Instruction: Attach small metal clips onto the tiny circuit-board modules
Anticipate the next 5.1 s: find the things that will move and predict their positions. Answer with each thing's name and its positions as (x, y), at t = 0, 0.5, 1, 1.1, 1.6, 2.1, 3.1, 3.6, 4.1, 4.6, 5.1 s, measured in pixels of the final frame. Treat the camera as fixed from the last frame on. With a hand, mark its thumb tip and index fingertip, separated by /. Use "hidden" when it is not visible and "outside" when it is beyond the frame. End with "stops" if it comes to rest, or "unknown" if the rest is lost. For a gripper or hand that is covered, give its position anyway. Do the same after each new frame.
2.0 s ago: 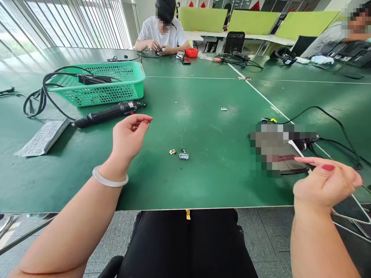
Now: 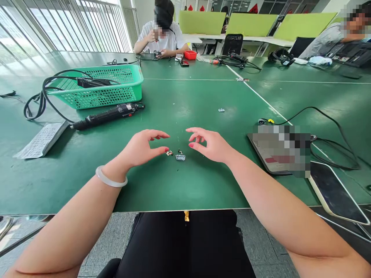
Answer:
tiny blue-grey circuit-board module: (180, 158) (180, 158) (179, 156) (179, 153) (182, 147) (182, 140) (183, 136) stops
small dark metal clip: (180, 152) (180, 152) hidden hidden hidden (188, 136) (185, 133) stops
left hand: (169, 149)/(169, 138) (174, 156)/(178, 152) (171, 152)/(175, 150) (172, 151)/(175, 150) (181, 149)/(179, 146) (182, 144)/(181, 142) (184, 136)/(182, 133) (184, 137)/(182, 133) (186, 137)/(184, 131) (184, 136)/(186, 128) (184, 134)/(185, 131)
right hand: (190, 144)/(186, 132) (188, 159)/(181, 151) (181, 157)/(177, 151) (182, 153)/(177, 151) (190, 146)/(187, 146) (188, 134)/(189, 137) (185, 129)/(186, 135) (184, 128)/(192, 137) (186, 126)/(190, 135) (185, 130)/(186, 134) (184, 130)/(188, 135)

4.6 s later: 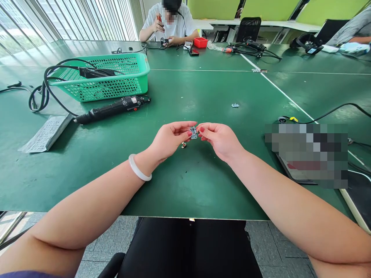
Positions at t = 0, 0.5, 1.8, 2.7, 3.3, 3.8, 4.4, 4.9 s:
tiny blue-grey circuit-board module: (194, 133) (194, 134) (193, 133) (192, 133) (192, 133) (192, 131) (180, 127) (184, 132)
left hand: (194, 134)/(196, 125) (195, 132)/(196, 128) (194, 132)/(194, 127) (194, 133)/(195, 125) (197, 136)/(195, 127) (197, 136)/(195, 127) (183, 129)/(182, 123) (186, 139)/(187, 128)
right hand: (197, 128)/(196, 132) (195, 128)/(198, 133) (197, 128)/(196, 132) (195, 129)/(194, 132) (194, 130)/(195, 135) (194, 129)/(195, 134) (188, 143)/(185, 147) (199, 138)/(191, 143)

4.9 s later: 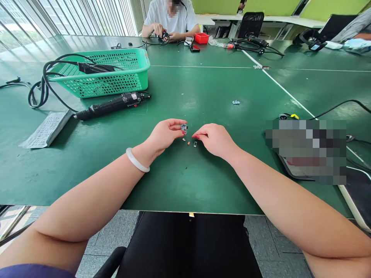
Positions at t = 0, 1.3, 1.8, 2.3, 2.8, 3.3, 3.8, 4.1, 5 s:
tiny blue-grey circuit-board module: (184, 128) (189, 133) (190, 133) (185, 129) (185, 130) (184, 129) (186, 134) (189, 138) (192, 141)
tiny pale metal clip: (184, 140) (191, 131) hidden hidden hidden hidden hidden hidden hidden
left hand: (186, 135)/(188, 125) (191, 140)/(193, 130) (194, 140)/(194, 131) (184, 125)/(186, 125) (184, 129)/(186, 126) (183, 129)/(185, 126) (188, 134)/(189, 131) (193, 142)/(196, 138) (188, 143)/(195, 139)
right hand: (199, 135)/(191, 139) (191, 131)/(191, 136) (192, 129)/(196, 135) (191, 141)/(190, 143) (189, 143)/(187, 144) (188, 142)/(189, 144) (195, 132)/(192, 138) (195, 135)/(193, 141) (199, 133)/(197, 140)

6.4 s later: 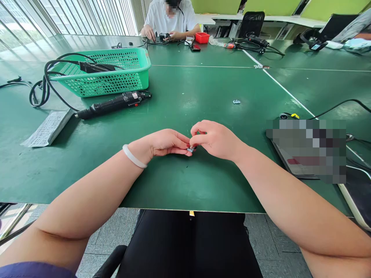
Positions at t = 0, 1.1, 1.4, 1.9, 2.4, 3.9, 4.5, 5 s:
tiny blue-grey circuit-board module: (191, 149) (188, 134) (188, 134) (190, 133) (191, 132) (199, 130) (197, 131) (195, 136)
small silver metal clip: (194, 142) (194, 142) (194, 142) (194, 142) (194, 142) (195, 142) (189, 140) (191, 135)
left hand: (191, 150)/(195, 147) (187, 135)/(186, 131) (188, 135)/(191, 131) (191, 134)/(192, 133) (193, 135)/(193, 133) (193, 140)/(191, 143) (187, 138)/(186, 138) (187, 134)/(187, 136)
right hand: (197, 138)/(195, 148) (199, 139)/(196, 143) (199, 133)/(194, 136) (197, 132)/(190, 134) (196, 132)/(191, 128) (202, 133)/(203, 133) (202, 134)/(201, 135) (199, 139)/(198, 138)

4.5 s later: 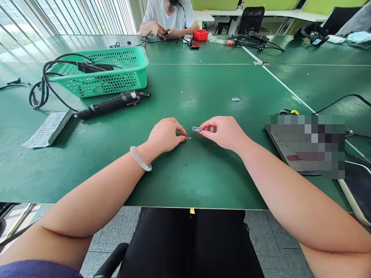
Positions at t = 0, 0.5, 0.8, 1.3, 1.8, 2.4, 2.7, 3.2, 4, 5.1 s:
left hand: (186, 137)/(185, 137) (186, 132)/(186, 135) (186, 132)/(186, 134) (187, 131)/(188, 133) (191, 133)/(194, 135) (187, 130)/(192, 130) (191, 132)/(193, 133) (185, 130)/(189, 134) (187, 130)/(193, 131) (187, 127)/(191, 130)
right hand: (200, 132)/(200, 133) (198, 137)/(197, 136) (195, 139)/(196, 138) stops

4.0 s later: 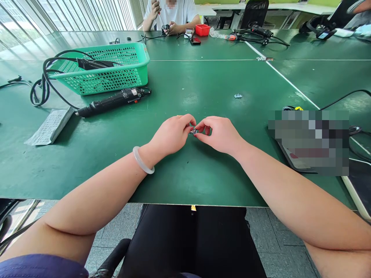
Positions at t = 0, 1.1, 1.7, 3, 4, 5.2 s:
tiny blue-grey circuit-board module: (194, 132) (193, 130) (194, 128) (195, 126) (193, 126) (182, 126)
right hand: (196, 135)/(196, 133) (196, 134)/(196, 132) (196, 132)/(196, 130) (198, 130)/(197, 129) (196, 128)/(195, 127) (189, 133)/(191, 129)

